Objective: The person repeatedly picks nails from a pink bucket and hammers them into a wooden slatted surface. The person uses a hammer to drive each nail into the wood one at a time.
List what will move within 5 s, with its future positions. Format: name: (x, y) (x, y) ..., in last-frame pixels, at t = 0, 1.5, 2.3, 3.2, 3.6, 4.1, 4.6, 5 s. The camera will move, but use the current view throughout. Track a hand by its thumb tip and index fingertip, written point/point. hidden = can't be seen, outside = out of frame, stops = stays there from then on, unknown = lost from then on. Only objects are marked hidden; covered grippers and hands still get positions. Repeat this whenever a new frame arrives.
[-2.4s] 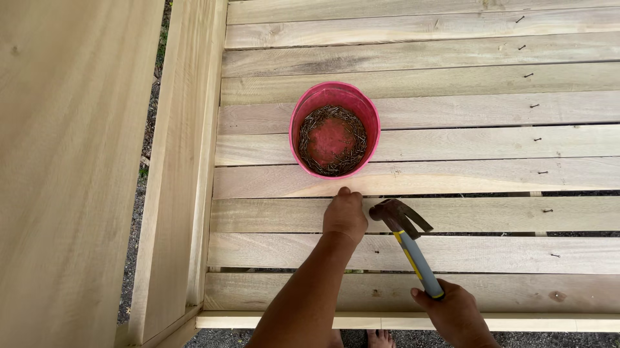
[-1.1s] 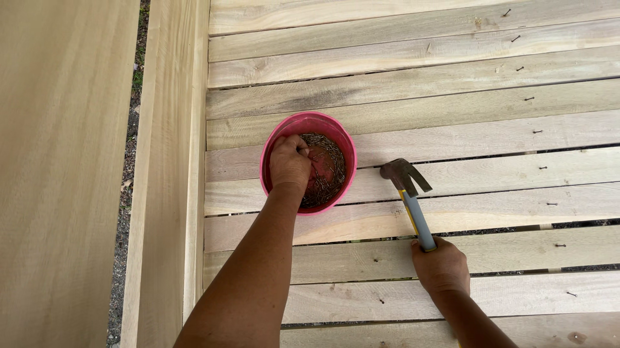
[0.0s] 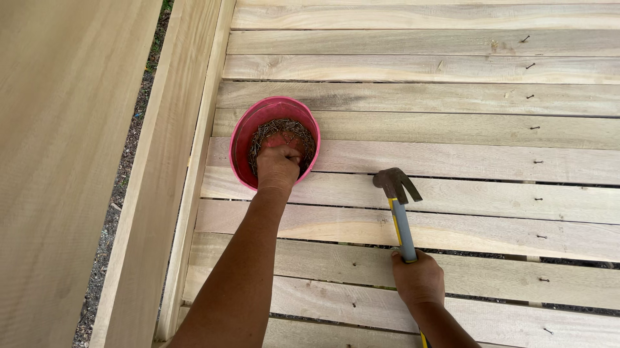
claw hammer with grey and yellow handle: (401, 222) (404, 217) (403, 217) (408, 234) (407, 233) (408, 238) (407, 238) (410, 256)
small metal nail: hidden hidden (293, 155) (345, 195) (348, 207) (357, 211) (360, 214) (361, 215)
left hand: (296, 158)/(299, 154) (289, 171)/(302, 168) (291, 161)/(292, 143) (344, 200)/(344, 187) (348, 213)/(349, 208) (359, 210)/(359, 208) (361, 213)/(359, 213) (361, 217)/(359, 217)
right hand: (395, 252)/(398, 268) (394, 247)/(401, 262) (394, 247)/(400, 261) (399, 268)/(410, 274) (399, 268)/(411, 274) (397, 275)/(407, 287) (398, 274)/(411, 288) (400, 292)/(412, 300)

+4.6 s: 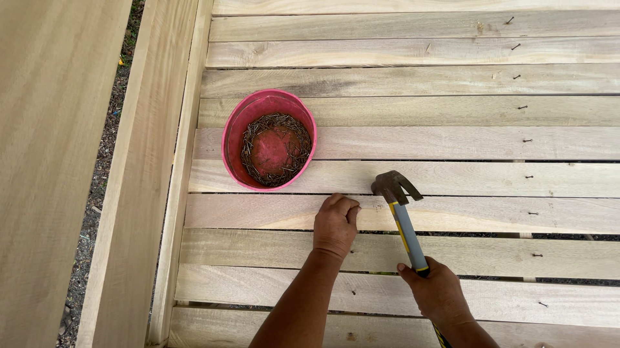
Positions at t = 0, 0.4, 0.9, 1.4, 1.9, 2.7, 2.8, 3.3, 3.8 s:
claw hammer with grey and yellow handle: (405, 228) (408, 246) (400, 251) (392, 256) (391, 255) (393, 251) (394, 246) (406, 201) (406, 201)
left hand: (357, 207)/(356, 207) (358, 210)/(355, 210) (354, 212)/(353, 207) (333, 206)/(333, 203) (335, 207)/(330, 202) (332, 207)/(333, 202) (337, 200)/(337, 197) (288, 166)/(302, 141) (295, 161)/(303, 153)
right hand: (398, 265)/(411, 278) (401, 283)/(413, 290) (397, 286)/(413, 297) (389, 291)/(403, 293) (390, 290)/(403, 289) (387, 288)/(401, 289) (390, 285)/(404, 291) (398, 233)/(409, 241) (399, 232)/(409, 241)

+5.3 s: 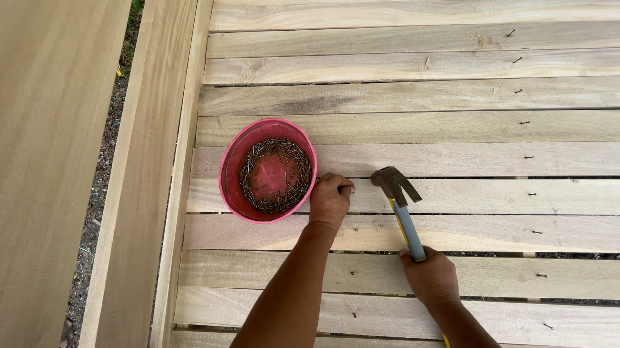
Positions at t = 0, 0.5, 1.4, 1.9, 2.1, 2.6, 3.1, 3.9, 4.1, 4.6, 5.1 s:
claw hammer with grey and yellow handle: (406, 221) (406, 222) (402, 228) (401, 225) (403, 228) (396, 233) (392, 226) (393, 156) (391, 149) stops
pink bucket of nails: (268, 171) (268, 171) (268, 171) (268, 171) (268, 171) (268, 171) (268, 171) (251, 159) (252, 162) (256, 114) (261, 104)
left hand: (354, 187)/(352, 184) (356, 194)/(356, 192) (338, 216)/(339, 195) (345, 219)/(338, 193) (349, 220)/(339, 192) (345, 214)/(339, 189) (343, 214)/(338, 190) (325, 182)/(333, 159) (301, 159)/(297, 142) (283, 116)/(273, 82) (289, 113)/(300, 105)
right hand: (401, 253)/(410, 260) (400, 253)/(410, 262) (395, 259)/(405, 269) (402, 256)/(416, 269) (401, 257)/(412, 266) (401, 260)/(412, 267) (396, 256)/(410, 267) (379, 174)/(389, 191) (378, 166)/(389, 182) (383, 171)/(391, 184) (384, 172)/(392, 186)

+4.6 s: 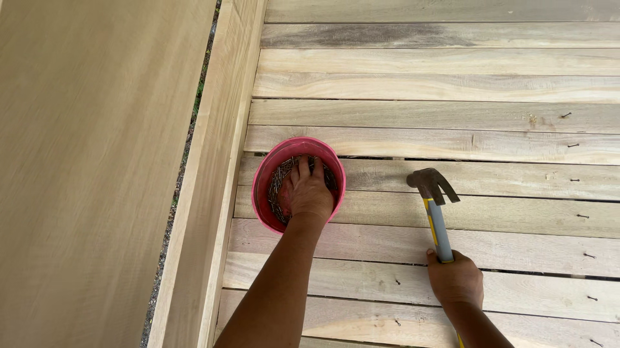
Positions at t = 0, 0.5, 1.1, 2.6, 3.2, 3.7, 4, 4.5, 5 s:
claw hammer with grey and yellow handle: (438, 224) (438, 226) (440, 227) (438, 227) (439, 226) (439, 227) (438, 227) (438, 226) (447, 247)
small metal nail: hidden hidden hidden hidden hidden (320, 196) (315, 192) (308, 189) (392, 235)
left hand: (325, 188)/(317, 153) (331, 185)/(343, 176) (319, 179)/(325, 173) (314, 195)/(327, 186) (316, 208)/(297, 184) (318, 197)/(319, 194) (313, 191)/(319, 190) (310, 188)/(311, 185) (397, 236)/(396, 235)
right hand: (429, 251)/(436, 264) (431, 253)/(437, 266) (432, 253)/(438, 269) (429, 254)/(437, 266) (430, 254)/(439, 267) (430, 254)/(437, 268) (428, 254)/(437, 268) (429, 254)/(436, 266) (435, 285)/(447, 301)

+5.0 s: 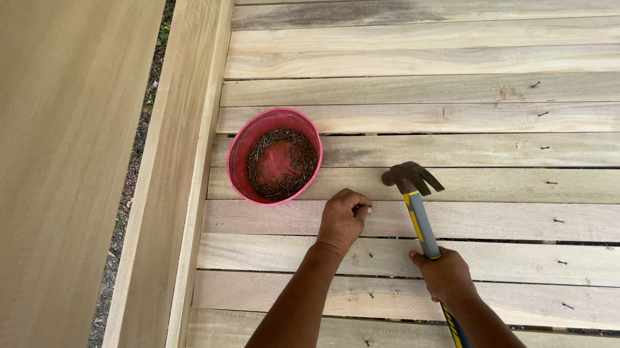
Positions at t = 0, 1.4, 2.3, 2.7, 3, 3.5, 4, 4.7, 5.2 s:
claw hammer with grey and yellow handle: (420, 218) (422, 237) (413, 265) (429, 264) (412, 263) (411, 257) (415, 256) (418, 254) (424, 188)
left hand: (370, 208)/(368, 206) (371, 215)/(371, 215) (368, 217)/(368, 213) (340, 211)/(336, 204) (340, 208)/(330, 203) (342, 209)/(332, 203) (344, 209)/(331, 201) (346, 214)/(337, 207) (307, 161)/(305, 140)
right hand: (409, 255)/(422, 271) (411, 274)/(422, 287) (411, 299)/(423, 304) (423, 299)/(437, 303) (408, 293)/(420, 293) (412, 294)/(423, 298) (412, 291)/(424, 294) (420, 292)/(434, 298) (414, 218)/(423, 231)

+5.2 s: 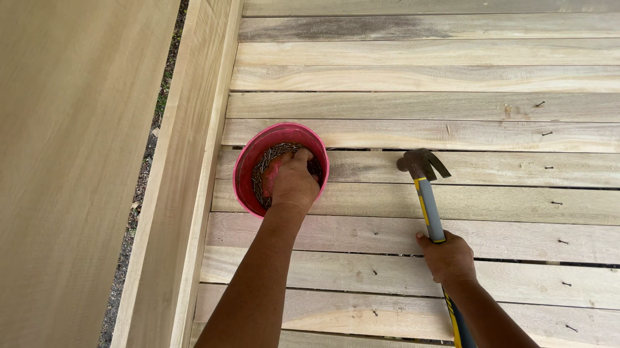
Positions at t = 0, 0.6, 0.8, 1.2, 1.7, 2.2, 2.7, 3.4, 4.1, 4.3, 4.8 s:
small metal nail: hidden hidden hidden (304, 171) (308, 173) (303, 173) (332, 176) (380, 181) (373, 197) (374, 198) (378, 202)
left hand: (313, 176)/(311, 155) (305, 178)/(320, 168) (305, 182)/(315, 171) (305, 169)/(309, 163) (306, 171)/(311, 169) (299, 169)/(302, 166) (287, 187)/(302, 179) (380, 185)/(386, 172) (374, 196)/(374, 194) (376, 196)/(375, 195) (377, 202)/(375, 201)

